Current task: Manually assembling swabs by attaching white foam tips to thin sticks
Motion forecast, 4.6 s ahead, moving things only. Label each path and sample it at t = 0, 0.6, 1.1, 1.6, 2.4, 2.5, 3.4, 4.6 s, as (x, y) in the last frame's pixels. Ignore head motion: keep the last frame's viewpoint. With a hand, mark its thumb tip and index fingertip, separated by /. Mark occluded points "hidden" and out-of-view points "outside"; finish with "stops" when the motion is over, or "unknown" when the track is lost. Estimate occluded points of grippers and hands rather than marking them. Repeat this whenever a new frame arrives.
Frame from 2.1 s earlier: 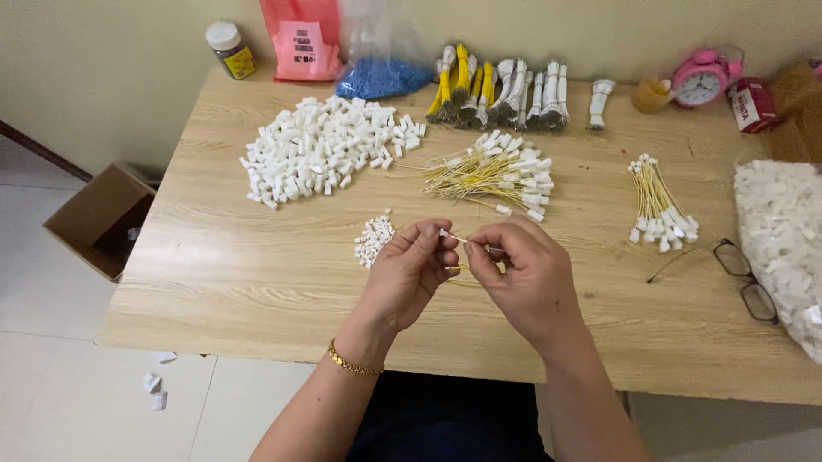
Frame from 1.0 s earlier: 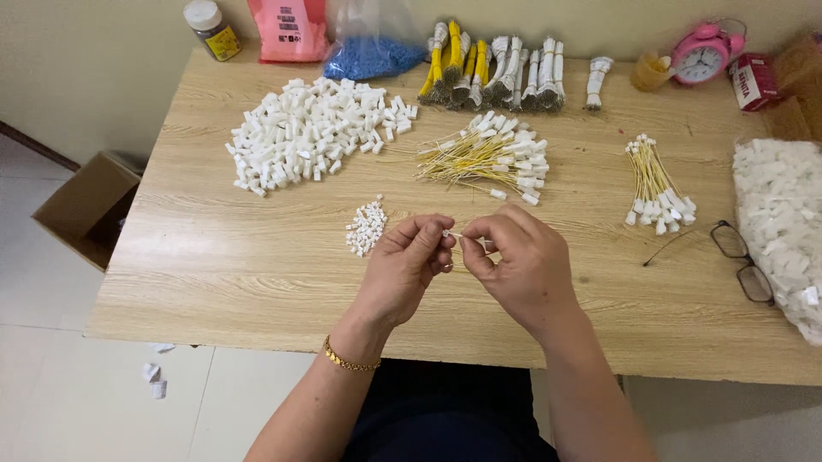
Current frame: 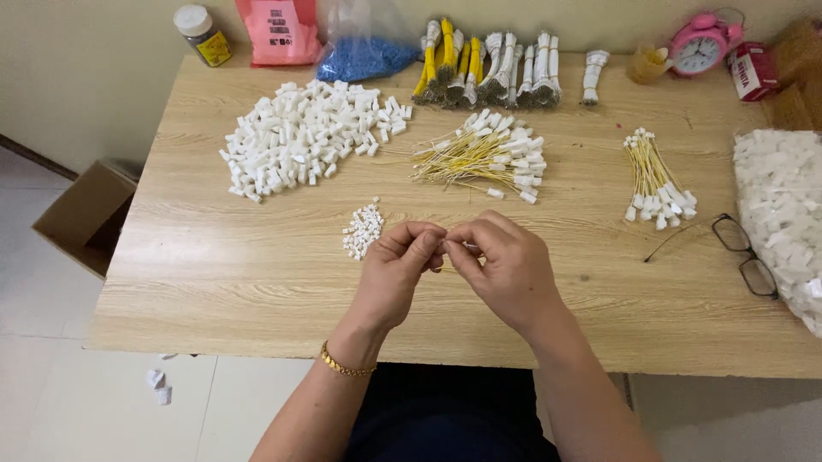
yellow wire with white tip: (471, 187) (471, 187) (471, 187) (471, 187) (471, 187) (471, 187) (480, 199) (439, 240)
left hand: (433, 233)/(441, 232) (425, 221)/(436, 223) (430, 224)/(441, 225) (433, 228)/(442, 226) (444, 224)/(450, 223) (447, 229)/(451, 229) (434, 226)/(433, 208) (429, 245)/(431, 244)
right hand: (449, 244)/(449, 247) (455, 238)/(460, 241) (462, 234)/(464, 241) (467, 232)/(466, 242) (460, 230)/(463, 234) (460, 235)/(463, 233) (504, 214)/(507, 206) (436, 242)/(429, 238)

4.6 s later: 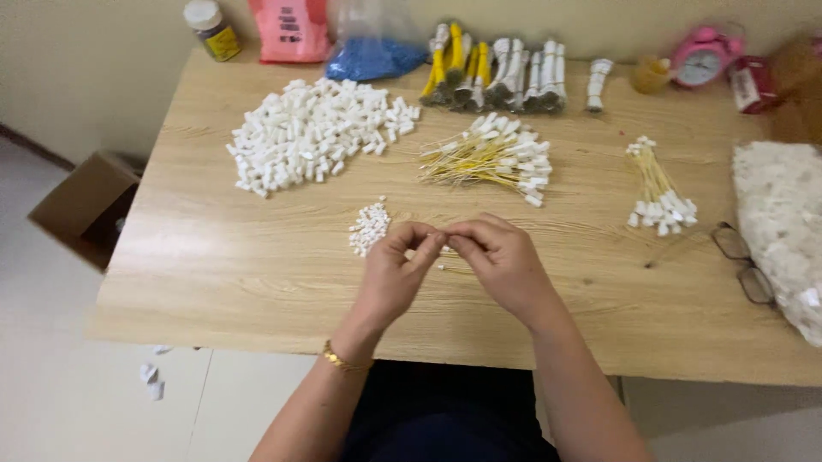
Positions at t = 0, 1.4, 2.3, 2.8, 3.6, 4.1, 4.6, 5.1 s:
yellow wire with white tip: (452, 232) (478, 222) (467, 235) (465, 234) (466, 229) (470, 232) (469, 236) (481, 249)
small white connector: hidden hidden (441, 226) (443, 226) (438, 223) (443, 224) (448, 230) (445, 242)
left hand: (441, 237)/(442, 237) (434, 205)/(442, 196) (427, 224)/(439, 219) (432, 225)/(441, 219) (425, 218)/(434, 214) (431, 222)/(439, 217) (439, 229)/(444, 223) (436, 243)/(436, 240)
right hand: (449, 233)/(442, 230) (466, 221)/(467, 216) (465, 233)/(464, 238) (457, 227)/(456, 232) (459, 224)/(460, 233) (463, 223)/(465, 233) (459, 228)/(460, 232) (527, 198)/(537, 192)

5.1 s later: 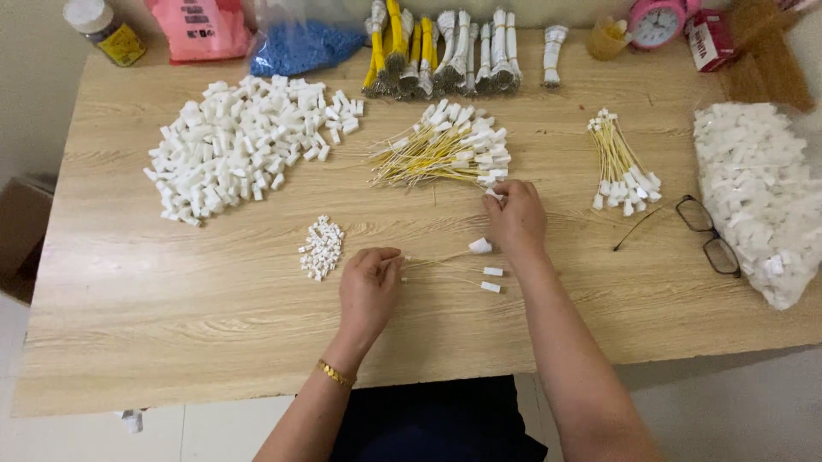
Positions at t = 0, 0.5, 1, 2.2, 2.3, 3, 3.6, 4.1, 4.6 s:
yellow wire with white tip: (465, 184) (456, 173) (450, 188) (405, 260) (406, 268) (438, 252) (431, 262) (429, 277) (427, 278)
small white connector: hidden hidden hidden hidden hidden hidden (361, 236) (389, 270) (389, 269)
left hand: (397, 261)/(397, 257) (388, 261)/(390, 247) (396, 251)/(386, 220) (393, 270)/(395, 272) (394, 277)/(396, 279) (345, 237)/(340, 230) (368, 244)/(361, 229) (384, 277)/(390, 259) (373, 267)/(393, 262)
right hand: (489, 197)/(499, 190) (478, 184)/(484, 174) (488, 195)/(490, 181) (396, 277)/(394, 278) (401, 276)/(399, 280) (422, 252)/(425, 251) (413, 269)/(417, 267) (405, 295)/(410, 300) (402, 295)/(406, 300)

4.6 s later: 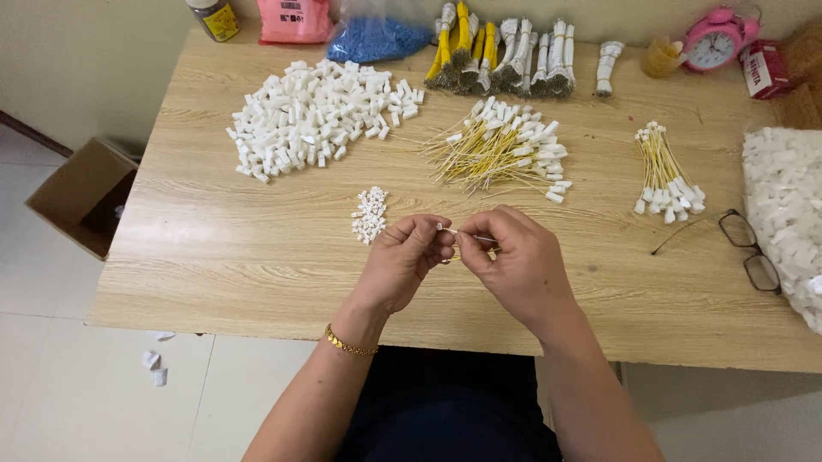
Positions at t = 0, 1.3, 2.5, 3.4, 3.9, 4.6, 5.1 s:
yellow wire with white tip: hidden hidden hidden hidden hidden (445, 134) (474, 205)
left hand: (428, 220)/(445, 221) (440, 219)/(451, 227) (445, 224)/(448, 225) (447, 227)/(447, 222) (464, 241)/(466, 238) (398, 173)/(384, 143) (417, 224)/(424, 220)
right hand: (459, 236)/(463, 239) (468, 234)/(459, 234) (466, 227)/(470, 234) (450, 129)/(455, 130) (447, 148)/(446, 145) (464, 98)/(460, 101) (542, 177)/(528, 182)

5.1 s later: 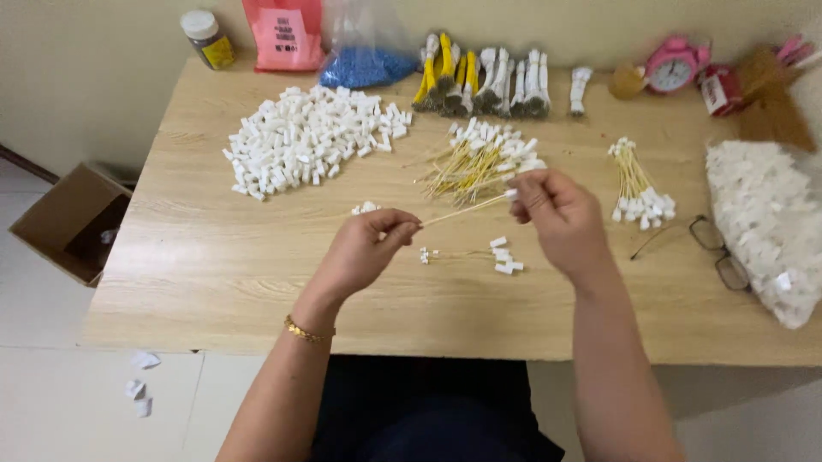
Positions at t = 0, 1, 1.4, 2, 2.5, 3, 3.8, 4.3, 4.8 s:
yellow wire with white tip: (466, 209) (446, 244) (463, 236) (473, 222) (466, 225) (466, 228) (452, 219) (456, 219) (459, 223)
left hand: (413, 229)/(420, 226) (436, 256)/(431, 259) (381, 206)/(377, 199) (432, 209)/(430, 197) (432, 221)/(439, 210) (434, 223)/(441, 212) (429, 216)/(435, 208) (426, 215)/(430, 208) (436, 219)/(441, 211)
right hand: (527, 181)/(515, 186) (449, 233)/(449, 238) (448, 232)/(448, 233) (459, 220)/(461, 216) (453, 223)/(456, 223) (459, 222)/(459, 225) (459, 217)/(446, 216) (446, 232)/(445, 227) (459, 224)/(461, 225)

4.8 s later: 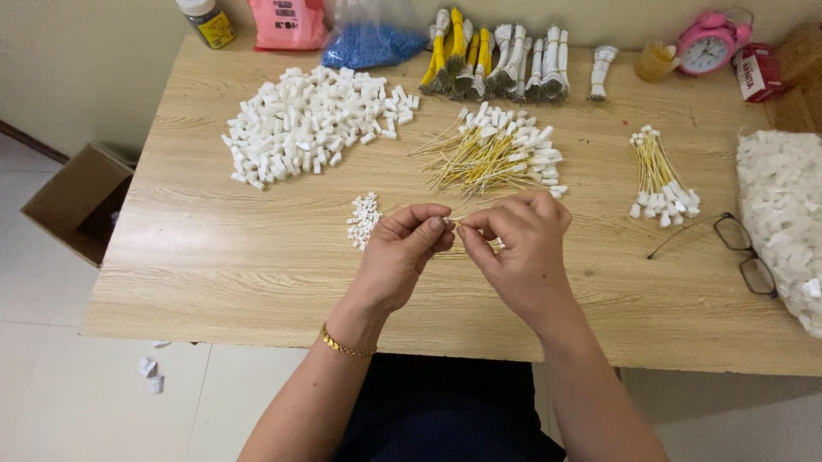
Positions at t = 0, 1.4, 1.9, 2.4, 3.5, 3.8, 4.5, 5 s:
yellow wire with white tip: (465, 225) (472, 245) (472, 245) (472, 245) hidden hidden hidden hidden
yellow wire with white tip: hidden hidden hidden (466, 142) (441, 237) (447, 250) (473, 241) (468, 238)
small white connector: (447, 219) (438, 247) (438, 247) (438, 247) hidden hidden hidden hidden
left hand: (440, 221)/(445, 211) (426, 247)/(428, 232) (430, 246)/(435, 232) (412, 197)/(405, 169) (429, 240)/(433, 244) (440, 261)/(440, 259) (376, 201)/(370, 200) (387, 197)/(382, 194)
right hand: (463, 230)/(466, 231) (511, 166)/(509, 154) (497, 141)/(494, 128) (487, 129)/(486, 120) (439, 242)/(433, 241) (449, 252)/(448, 248) (457, 242)/(455, 239) (455, 238)/(454, 232)

